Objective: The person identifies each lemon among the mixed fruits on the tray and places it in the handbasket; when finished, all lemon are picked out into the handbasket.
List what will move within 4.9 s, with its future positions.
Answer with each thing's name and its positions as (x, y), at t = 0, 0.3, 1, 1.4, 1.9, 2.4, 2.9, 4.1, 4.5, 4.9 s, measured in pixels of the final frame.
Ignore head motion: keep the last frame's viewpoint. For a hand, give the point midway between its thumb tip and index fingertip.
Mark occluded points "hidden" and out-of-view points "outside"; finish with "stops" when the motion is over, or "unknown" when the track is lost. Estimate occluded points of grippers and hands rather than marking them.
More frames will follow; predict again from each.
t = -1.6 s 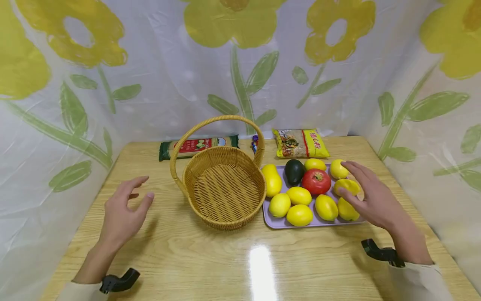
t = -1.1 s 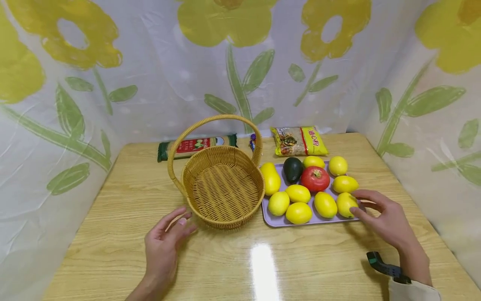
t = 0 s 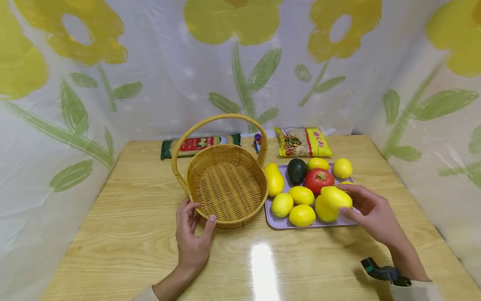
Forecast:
yellow lemon: (336, 199) (288, 187) (227, 207) (204, 175) stops
yellow lemon: (343, 168) (343, 168) (343, 168) (342, 168) (342, 169) (345, 163) (296, 169) (223, 209) stops
right hand: (330, 196) (283, 187) (228, 205) (296, 160) (341, 164) (337, 159) (291, 166) (230, 202) (302, 185) (350, 182)

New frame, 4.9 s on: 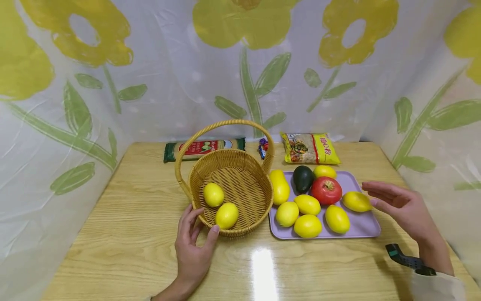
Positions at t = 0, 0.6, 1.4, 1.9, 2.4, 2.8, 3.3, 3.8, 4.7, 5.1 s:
yellow lemon: (357, 201) (359, 195) (246, 215) (227, 217) stops
yellow lemon: (325, 173) (325, 173) (325, 173) (325, 173) (325, 173) (324, 173) (323, 173) (323, 163) (233, 220) (235, 221)
right hand: (359, 192) (353, 194) (239, 210) (246, 196) (320, 160) (320, 169) (320, 171) (319, 161) (229, 214) (285, 204)

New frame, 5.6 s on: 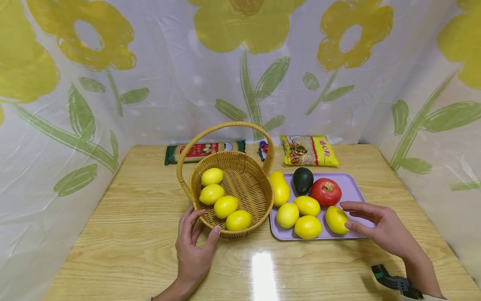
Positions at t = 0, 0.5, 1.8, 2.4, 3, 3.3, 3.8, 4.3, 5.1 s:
yellow lemon: (337, 220) (338, 220) (250, 210) (218, 213) stops
yellow lemon: (308, 227) (308, 227) (308, 227) (308, 227) (308, 227) (308, 227) (306, 227) (278, 207) (234, 221)
right hand: (334, 214) (331, 216) (242, 207) (250, 207) (321, 211) (311, 220) (304, 224) (276, 204) (233, 210)

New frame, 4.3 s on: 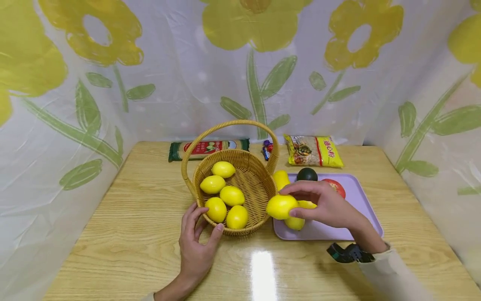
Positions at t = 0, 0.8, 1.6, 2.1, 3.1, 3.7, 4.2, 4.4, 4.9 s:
yellow lemon: (282, 207) (237, 220) (244, 218) stops
yellow lemon: (306, 205) (306, 205) (306, 205) (306, 202) (257, 200) (250, 188) stops
right hand: (280, 203) (236, 208) (314, 199) (301, 203) (252, 200) (291, 197) (294, 211) (292, 215) (293, 207)

